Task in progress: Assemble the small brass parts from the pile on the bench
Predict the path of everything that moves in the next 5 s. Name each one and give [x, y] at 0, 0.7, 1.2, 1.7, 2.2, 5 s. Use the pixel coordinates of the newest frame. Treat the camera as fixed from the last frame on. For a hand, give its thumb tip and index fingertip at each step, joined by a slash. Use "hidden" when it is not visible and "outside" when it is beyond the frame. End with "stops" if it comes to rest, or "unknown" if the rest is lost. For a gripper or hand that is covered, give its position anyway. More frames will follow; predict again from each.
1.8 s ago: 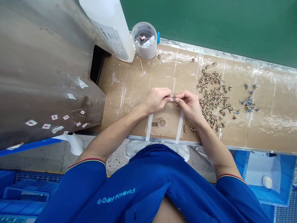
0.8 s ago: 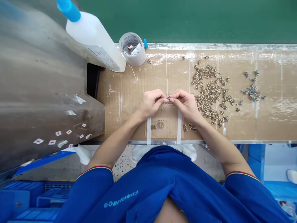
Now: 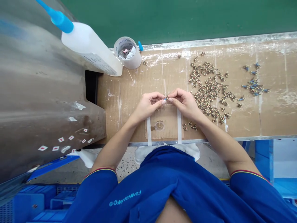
left hand: [170, 102]/[166, 102] [165, 102]/[163, 108] [163, 103]/[162, 109] [166, 101]/[165, 104] [164, 101]/[160, 109] unknown
right hand: [165, 100]/[169, 101] [163, 103]/[169, 104] [162, 104]/[169, 105] [164, 99]/[168, 100] [163, 102]/[169, 104] [275, 58]/[270, 66]

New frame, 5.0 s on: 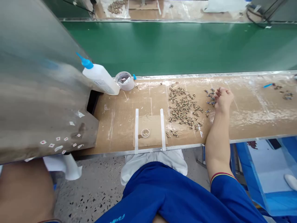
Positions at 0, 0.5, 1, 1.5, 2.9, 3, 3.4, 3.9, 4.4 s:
thin wooden toothpick: hidden hidden hidden hidden hidden hidden [148, 130] [155, 110] [156, 109]
right hand: [219, 85]/[218, 90] [224, 84]/[221, 90] [208, 88]/[207, 88] [156, 105]/[159, 108] [142, 130]/[144, 135] [142, 131]/[145, 136] [140, 128]/[146, 131] [153, 106]/[156, 108] [153, 106]/[157, 108]

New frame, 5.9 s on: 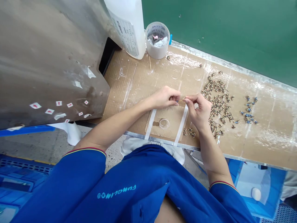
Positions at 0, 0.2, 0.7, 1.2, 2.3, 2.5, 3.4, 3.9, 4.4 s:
thin wooden toothpick: [183, 100] [184, 101] [167, 122] [166, 125] stops
small brass part: hidden hidden hidden hidden [194, 101] [196, 99] [183, 98] stops
right hand: [184, 98]/[184, 102] [189, 98]/[188, 101] [166, 125]/[166, 126] [210, 99]/[208, 99] [196, 102]/[193, 103] [195, 100]/[193, 101] [182, 98]/[183, 100] [180, 100]/[183, 102] [179, 102]/[183, 105]

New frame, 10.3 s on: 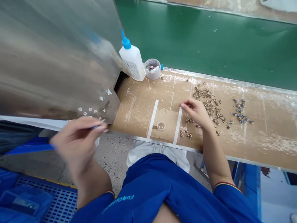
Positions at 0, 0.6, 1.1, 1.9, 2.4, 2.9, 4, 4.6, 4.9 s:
thin wooden toothpick: hidden hidden [161, 125] [176, 112] [179, 106] [179, 106] [165, 123] [163, 126] [163, 126]
tiny blue part: [97, 127] hidden hidden [175, 106] [175, 108] [175, 108] hidden [175, 107] [175, 107]
left hand: [110, 122]/[111, 121] [177, 106]/[178, 104] [176, 107]/[175, 105] [178, 110]/[174, 108] stops
right hand: [179, 105]/[181, 109] [161, 127]/[160, 122] [159, 124]/[159, 126] [176, 105]/[176, 109] [181, 101]/[181, 104] [178, 102]/[179, 106] [165, 122]/[165, 124] [190, 120]/[190, 122] [189, 119]/[186, 119]

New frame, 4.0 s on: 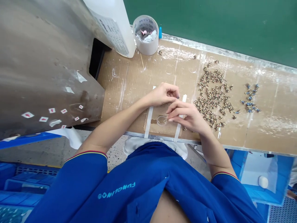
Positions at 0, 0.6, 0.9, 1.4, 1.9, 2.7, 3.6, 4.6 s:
small brass part: hidden [192, 112] [191, 108] [191, 101] [195, 95] [184, 92] [180, 98] [180, 95]
right hand: [168, 120]/[168, 122] [195, 112]/[194, 115] [192, 110]/[189, 110] [193, 103]/[188, 100] [194, 97]/[189, 93] [182, 92]/[184, 93] [175, 100]/[180, 101] [178, 96]/[180, 99]

